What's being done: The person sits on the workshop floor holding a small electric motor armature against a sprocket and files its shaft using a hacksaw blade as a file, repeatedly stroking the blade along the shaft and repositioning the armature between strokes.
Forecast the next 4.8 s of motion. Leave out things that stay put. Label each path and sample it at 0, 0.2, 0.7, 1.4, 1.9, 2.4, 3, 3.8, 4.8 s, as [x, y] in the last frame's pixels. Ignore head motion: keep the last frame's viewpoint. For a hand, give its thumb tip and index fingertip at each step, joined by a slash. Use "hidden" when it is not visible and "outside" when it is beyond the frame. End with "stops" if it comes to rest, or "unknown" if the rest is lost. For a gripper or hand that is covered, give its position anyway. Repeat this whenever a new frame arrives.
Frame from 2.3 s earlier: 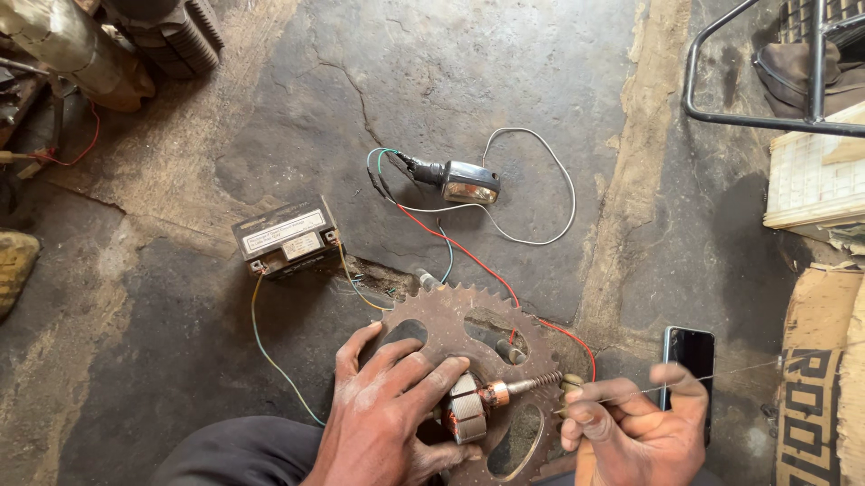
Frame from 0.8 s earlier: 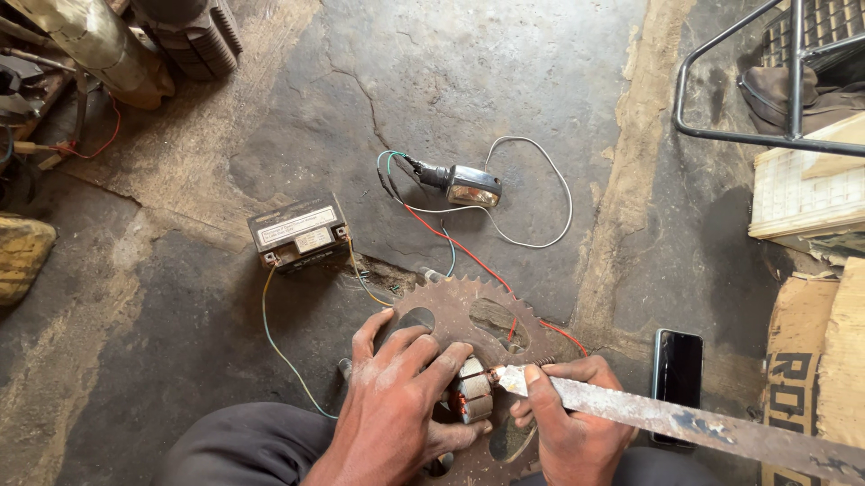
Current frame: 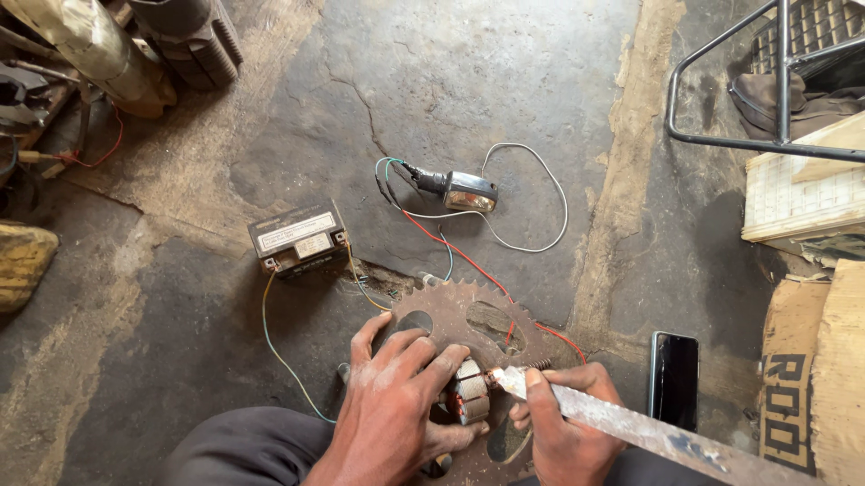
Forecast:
rusty hacksaw blade: [649, 433] [641, 429] [653, 432] [657, 430] [660, 428] [667, 423] [691, 416] [684, 379] [687, 417]
right hand: [535, 374]/[548, 381] [533, 376]/[546, 384] [529, 376]/[544, 380] [542, 372]/[555, 380] [537, 370]/[553, 375] [532, 369]/[549, 374] [572, 363]/[583, 352] [554, 376]/[544, 375] [531, 368]/[535, 369]

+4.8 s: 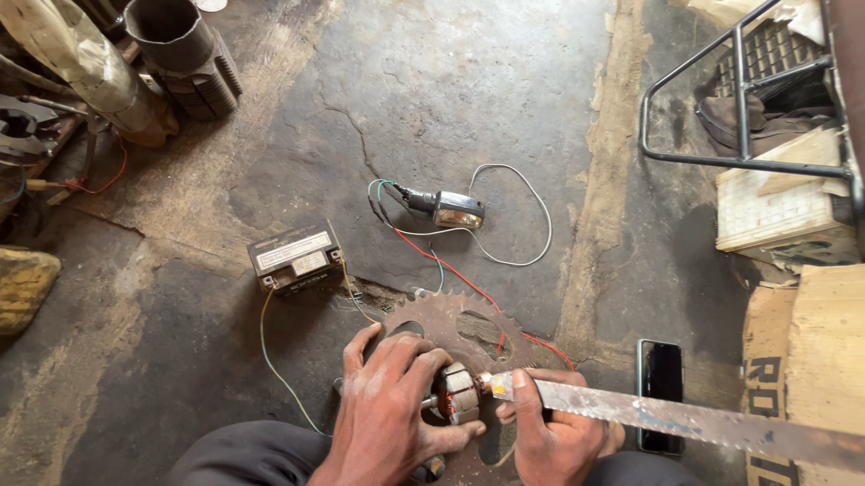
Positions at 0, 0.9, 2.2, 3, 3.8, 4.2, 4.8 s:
rusty hacksaw blade: [669, 417] [673, 412] [671, 428] [672, 428] [676, 422] [633, 432] [635, 361]
small motor armature: [458, 393] [457, 392] [461, 390] [464, 389] [460, 390] [467, 386] [476, 384]
left hand: [474, 434]/[442, 361] [473, 432]/[440, 358] [478, 432]/[443, 357] [480, 434]/[451, 354] [477, 424]/[446, 353] [491, 416]/[447, 354] [497, 417]/[455, 351]
right hand: [521, 377]/[525, 378] [502, 381]/[511, 379] [511, 378]/[530, 376] [516, 378]/[532, 370] [505, 381]/[514, 377] [527, 386]/[534, 372] [538, 371]/[551, 358]

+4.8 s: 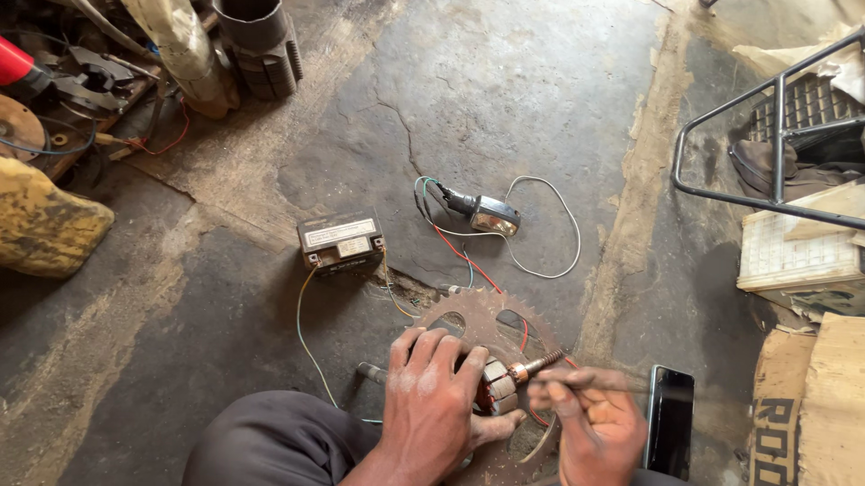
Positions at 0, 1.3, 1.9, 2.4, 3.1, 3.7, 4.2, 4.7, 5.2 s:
rusty hacksaw blade: [655, 385] [687, 298] [647, 289] [676, 287] [661, 312] [641, 294] [614, 299] [624, 293] [652, 300]
small motor armature: [499, 386] [495, 390] [494, 392] [495, 390] [494, 390] [486, 390] [480, 388] [483, 387] [488, 388]
left hand: [515, 421]/[481, 351] [510, 427]/[476, 353] [507, 430]/[477, 354] [509, 428]/[478, 353] [508, 429]/[479, 353] [498, 426]/[473, 355] [494, 422]/[467, 354] [497, 424]/[472, 355] [500, 426]/[473, 354]
right hand: [557, 383]/[570, 372] [539, 371]/[547, 373] [534, 368]/[546, 379] [535, 368]/[546, 372] [541, 373]/[550, 370] [531, 372]/[528, 370] [523, 364]/[517, 376] stops

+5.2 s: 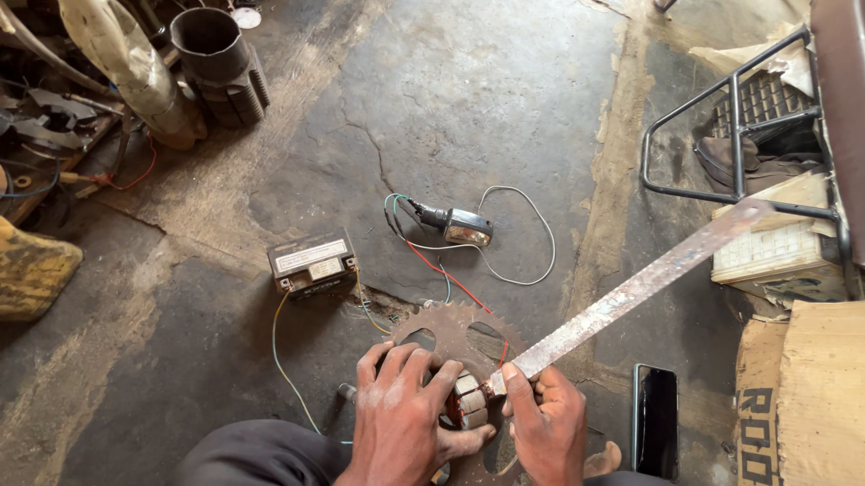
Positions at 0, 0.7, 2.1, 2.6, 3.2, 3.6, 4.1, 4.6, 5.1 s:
rusty hacksaw blade: [624, 300] [657, 312] [656, 321] [656, 308] [653, 298] [652, 300] [616, 288] [630, 286] [631, 290]
right hand: [509, 370]/[507, 386] [514, 368]/[514, 387] [525, 364]/[517, 385] [521, 367]/[530, 388] [528, 362]/[540, 394] [528, 369]/[525, 383] [530, 373]/[528, 387] stops

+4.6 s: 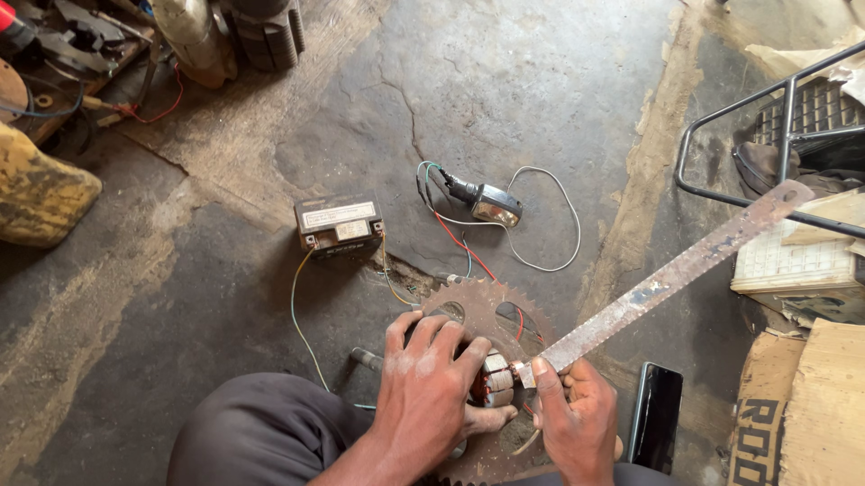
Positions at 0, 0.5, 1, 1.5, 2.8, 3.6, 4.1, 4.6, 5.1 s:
rusty hacksaw blade: [658, 286] [658, 290] [616, 282] [578, 256] [710, 325] [687, 307] [712, 331] [573, 293] [505, 283]
left hand: [504, 424]/[483, 346] [504, 423]/[482, 346] [507, 421]/[485, 346] [505, 418]/[482, 345] [503, 419]/[482, 342] [503, 418]/[479, 343] [496, 427]/[489, 332] [483, 424]/[487, 346] [517, 382]/[511, 315]
right hand: [537, 360]/[535, 374] [537, 364]/[538, 377] [538, 358]/[534, 367] [531, 350]/[535, 373] [548, 364]/[545, 371] [542, 358]/[535, 367] [557, 361]/[556, 361] [554, 398]/[554, 369] [520, 398]/[525, 390]

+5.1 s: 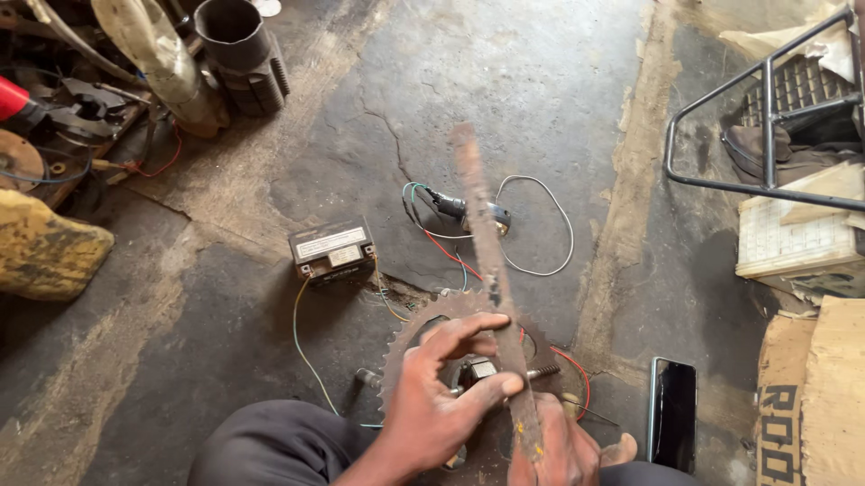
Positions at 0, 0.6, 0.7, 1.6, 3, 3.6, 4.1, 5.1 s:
rusty hacksaw blade: [496, 290] [600, 318] [642, 332] [691, 411] [681, 376] [685, 393] [683, 409] [681, 429]
small motor armature: [481, 374] [481, 374] [481, 374] [484, 391] stops
left hand: [512, 387]/[501, 322] [527, 419]/[520, 362] [513, 437]/[494, 350] [494, 427]/[484, 356] stops
right hand: [525, 404]/[529, 395] [581, 436]/[572, 426] [574, 411]/[576, 402] [538, 383]/[554, 373] [529, 367]/[536, 365] [529, 371]/[541, 368] [532, 378]/[544, 370] [539, 380]/[554, 378]

